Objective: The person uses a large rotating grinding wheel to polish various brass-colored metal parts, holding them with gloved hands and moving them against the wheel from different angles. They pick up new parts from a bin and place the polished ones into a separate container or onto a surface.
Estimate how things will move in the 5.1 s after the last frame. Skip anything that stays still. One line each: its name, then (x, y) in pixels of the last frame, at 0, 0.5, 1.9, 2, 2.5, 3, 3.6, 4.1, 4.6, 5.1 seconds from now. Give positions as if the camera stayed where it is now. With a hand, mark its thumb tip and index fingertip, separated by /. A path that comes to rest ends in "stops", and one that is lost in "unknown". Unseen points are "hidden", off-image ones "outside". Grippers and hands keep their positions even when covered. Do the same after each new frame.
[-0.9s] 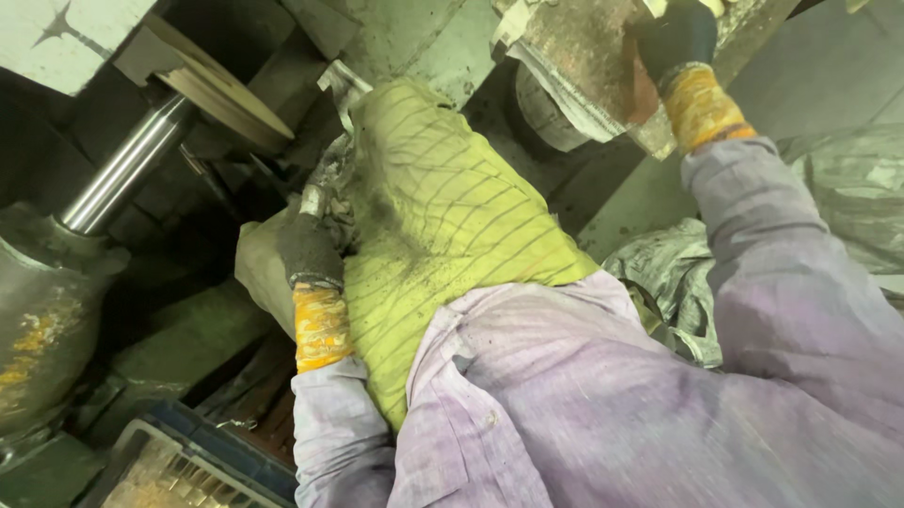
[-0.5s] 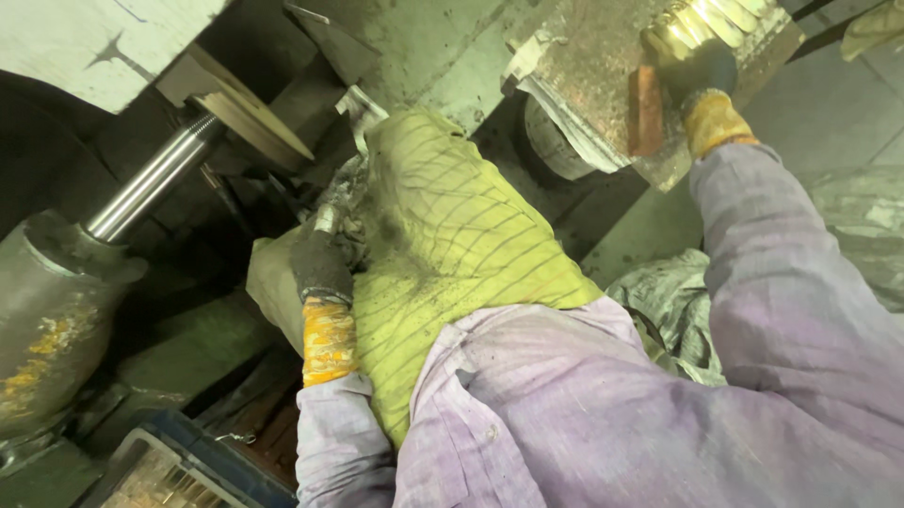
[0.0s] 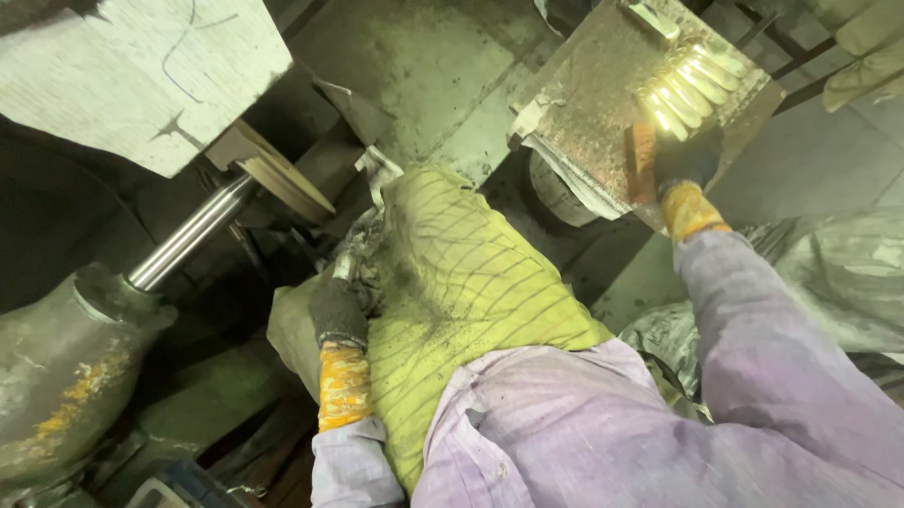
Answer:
reddish-brown polishing compound bar: (643, 162) (635, 147) (375, 245) (374, 246) (386, 233) (380, 229) (574, 119) (614, 130) (618, 149) (618, 149)
shiny metal lever handle: (376, 186) (370, 187) (363, 188) (367, 186) (384, 178) (370, 168) (389, 186) stops
left hand: (349, 268)/(344, 270) (330, 260)/(318, 300) (349, 240)/(347, 227) (355, 233)/(352, 222) (366, 220)/(371, 210) (355, 214)/(373, 215) (346, 217)/(370, 232) (337, 221)/(367, 227) (357, 215)/(376, 225) (368, 217)/(375, 205)
right hand: (663, 123)/(701, 120) (622, 147)/(657, 143) (365, 251)/(354, 238) (369, 244)/(359, 233) (378, 215)/(385, 223) (382, 217)/(373, 197) (559, 118)/(579, 96) (598, 115)/(639, 77) (412, 254)/(389, 226) (399, 255)/(398, 234)

